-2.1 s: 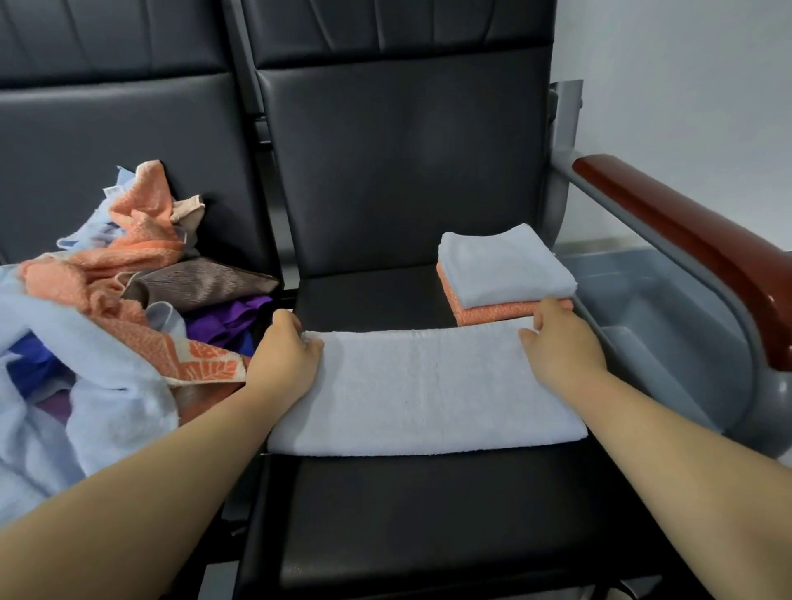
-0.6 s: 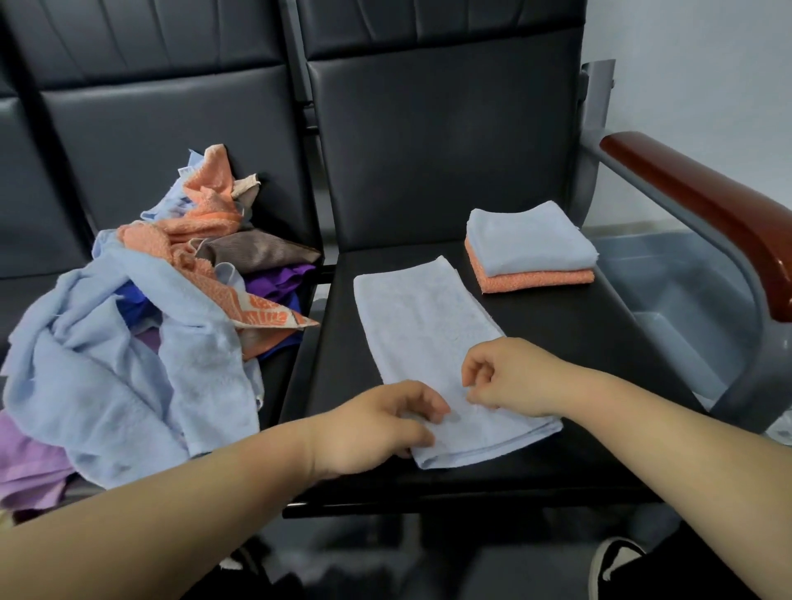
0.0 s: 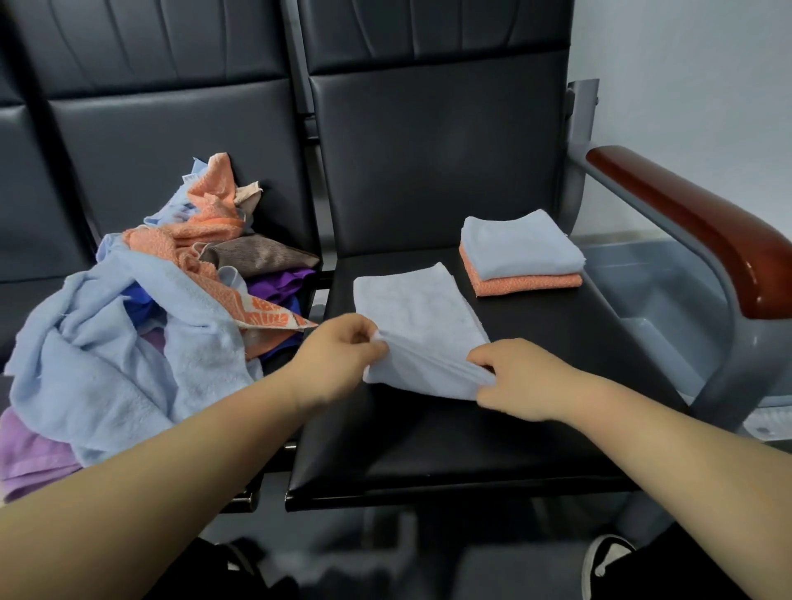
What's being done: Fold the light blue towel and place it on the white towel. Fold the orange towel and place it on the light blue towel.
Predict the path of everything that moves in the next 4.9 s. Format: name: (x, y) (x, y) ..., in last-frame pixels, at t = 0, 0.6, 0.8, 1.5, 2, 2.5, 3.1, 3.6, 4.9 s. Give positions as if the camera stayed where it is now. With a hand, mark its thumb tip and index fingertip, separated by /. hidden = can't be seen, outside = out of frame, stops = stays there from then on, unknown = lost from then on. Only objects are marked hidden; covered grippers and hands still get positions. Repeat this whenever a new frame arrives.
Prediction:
light blue towel: (421, 340) (429, 375) (429, 361) (428, 365) (423, 344) (509, 225) (517, 233) stops
light blue towel: (198, 332) (198, 332) (198, 332) (198, 332) (198, 332) (198, 332) (198, 332) (198, 332) (169, 261)
left hand: (380, 344)/(377, 350) (341, 338)/(347, 334) (350, 320)/(353, 315) (369, 328)/(355, 343) (367, 308)/(365, 317) (456, 201)/(454, 207) (445, 243)/(433, 252) (314, 278)/(301, 275) (77, 229)/(114, 261)
right hand: (477, 396)/(498, 385) (469, 334)/(464, 337) (469, 313)/(473, 318) (465, 324)/(492, 340) (464, 310)/(472, 313) (551, 191)/(562, 200) (557, 239)/(591, 241) (367, 296)/(383, 291) (92, 154)/(98, 168)

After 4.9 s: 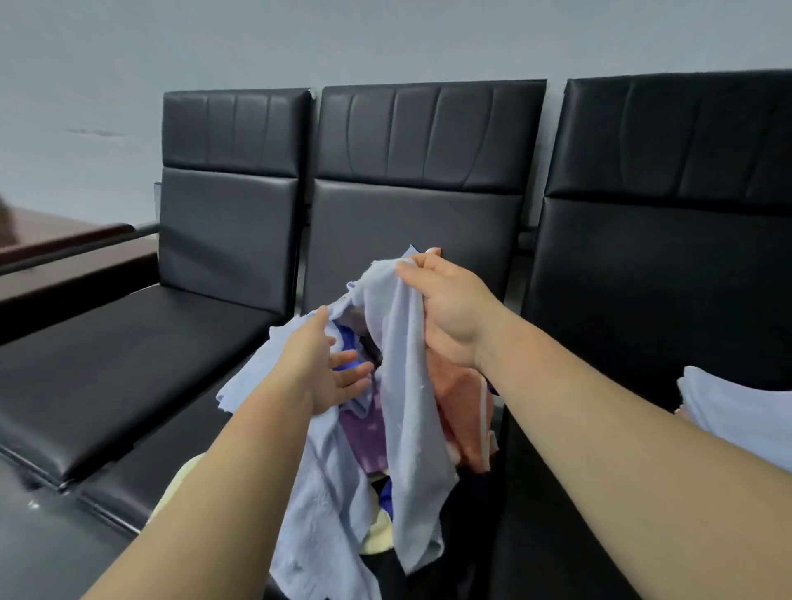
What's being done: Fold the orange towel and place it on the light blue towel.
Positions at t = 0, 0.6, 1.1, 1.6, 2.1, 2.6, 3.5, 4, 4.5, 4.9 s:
orange leaf-patterned towel: (458, 402) (454, 372) (483, 372) (677, 537) (675, 536) (650, 499) (649, 488) (663, 483) (727, 508) (712, 521)
light blue towel: (402, 365) (383, 389) (380, 365) stops
left hand: (334, 310)/(343, 340) (364, 364)/(335, 354) (435, 311)/(447, 330) (615, 412)/(604, 434) outside/(653, 588) (603, 537)/(588, 508) (610, 570)/(606, 559) (644, 581)/(630, 548) (610, 436)/(634, 444) (646, 515)/(644, 510)
right hand: (391, 264)/(388, 275) (436, 396)/(456, 373) (513, 302)/(495, 300) (686, 381)/(681, 388) outside/(701, 578) outside (731, 593)/(708, 540) (679, 579)/(699, 587) (736, 544)/(783, 559) (772, 543)/(773, 554)

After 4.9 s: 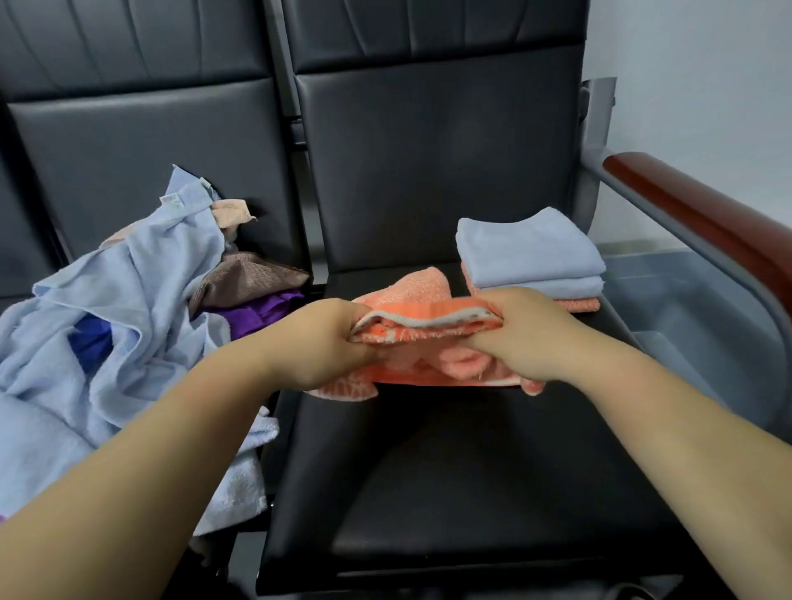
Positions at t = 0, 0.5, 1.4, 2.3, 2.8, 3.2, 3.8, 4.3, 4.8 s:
orange leaf-patterned towel: (423, 334) (421, 339) (398, 331) (407, 349) (415, 348) (408, 329) (410, 338) (403, 300) (367, 203)
left hand: (381, 350)/(381, 347) (387, 360)/(377, 353) (368, 297)/(380, 273) (371, 363)/(367, 352) (379, 377)/(390, 332) (361, 294)/(371, 267) (358, 300)/(367, 273) (309, 235)/(303, 230) (296, 255)/(281, 220)
right hand: (466, 334)/(469, 341) (455, 326)/(472, 334) (441, 381)/(445, 350) (449, 337)/(458, 338) (484, 337)/(487, 340) (442, 368)/(445, 341) (454, 362)/(453, 337) (461, 253)/(456, 248) (454, 235)/(456, 223)

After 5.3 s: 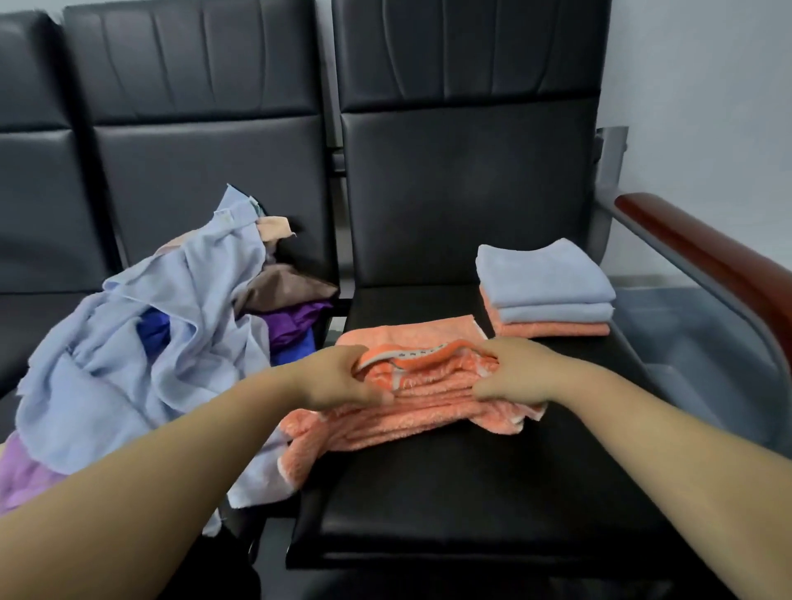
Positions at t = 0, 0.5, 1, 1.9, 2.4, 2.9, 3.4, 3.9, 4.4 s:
orange leaf-patterned towel: (415, 386) (418, 442) (418, 437) (395, 379) (383, 274) (401, 384) (405, 390) (404, 377) (420, 381)
left hand: (391, 399)/(375, 380) (365, 392)/(347, 411) (364, 348)/(342, 362) (317, 291)/(304, 288) (270, 314)/(270, 314) (275, 372)/(268, 384) (285, 336)/(292, 345) (306, 331)/(298, 338) (408, 371)/(392, 375)
right hand: (473, 397)/(479, 382) (465, 396)/(471, 403) (488, 350)/(485, 353) (483, 295)/(477, 300) (509, 300)/(502, 313) (507, 378)/(515, 393) (507, 333)/(502, 343) (497, 332)/(502, 332) (478, 365)/(477, 375)

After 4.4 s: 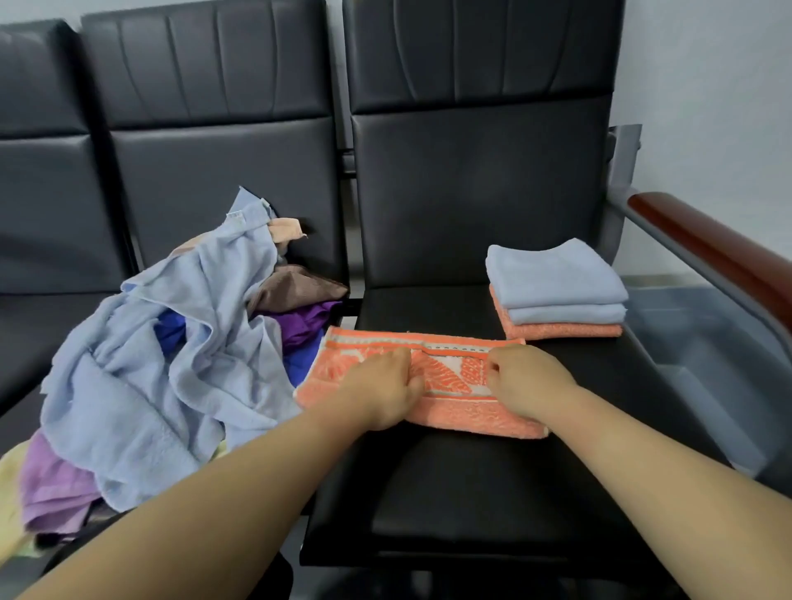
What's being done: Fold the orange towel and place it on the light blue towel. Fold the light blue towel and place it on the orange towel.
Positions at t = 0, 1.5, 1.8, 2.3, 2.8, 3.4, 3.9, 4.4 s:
orange leaf-patterned towel: (433, 384) (442, 419) (426, 408) (420, 412) (476, 306) (545, 274) (558, 265) (558, 265)
light blue towel: (217, 315) (217, 315) (217, 315) (217, 315) (217, 315) (217, 315) (217, 315) (217, 332)
left hand: (420, 373)/(404, 376) (373, 384)/(370, 385) (343, 369)/(355, 372) (383, 423)/(369, 391) (439, 302)/(441, 287) (518, 275)/(506, 263) (305, 325)/(298, 315) (163, 351)/(161, 355)
right hand: (490, 367)/(489, 377) (487, 375)/(489, 361) (471, 387)/(460, 376) (451, 396)/(444, 367) (525, 292)/(512, 268) (604, 279)/(614, 278) (387, 358)/(396, 349) (228, 383)/(241, 381)

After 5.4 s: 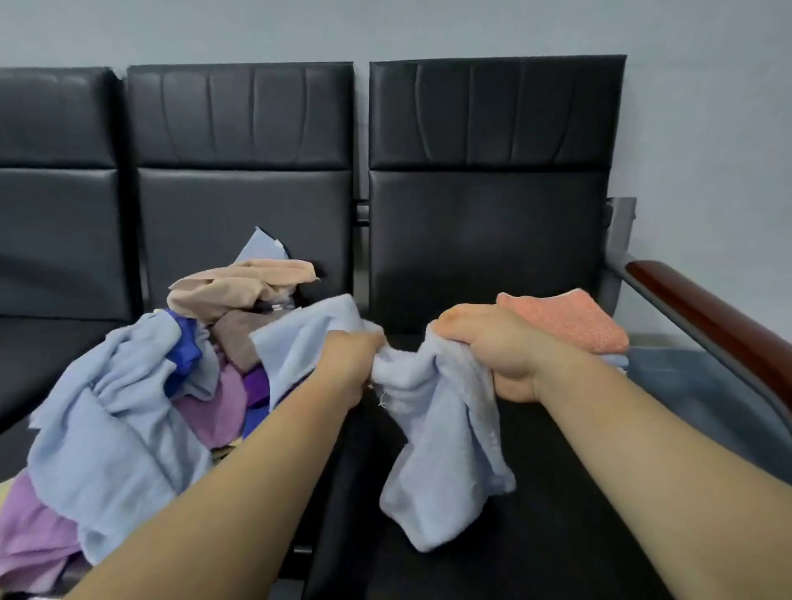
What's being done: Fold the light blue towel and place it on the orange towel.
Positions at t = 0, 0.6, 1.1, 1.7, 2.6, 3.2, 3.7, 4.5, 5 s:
light blue towel: (415, 396) (481, 456) (470, 418) (448, 422) (460, 430) (484, 421) (463, 424) (463, 430) (462, 418)
left hand: (385, 340)/(380, 345) (508, 520)/(474, 471) (468, 449)/(454, 434) (414, 413)/(406, 406) (475, 390)/(468, 406) (465, 440)/(444, 441) (424, 377)/(410, 387) (425, 429)/(402, 424) (436, 418)/(407, 412)
right hand: (431, 332)/(429, 345) (514, 453)/(532, 434) (513, 447)/(518, 427) (520, 462)/(518, 445) (465, 455)/(487, 446) (510, 374)/(496, 378) (528, 377)/(512, 381) (509, 428)/(532, 434) (500, 412)/(520, 418)

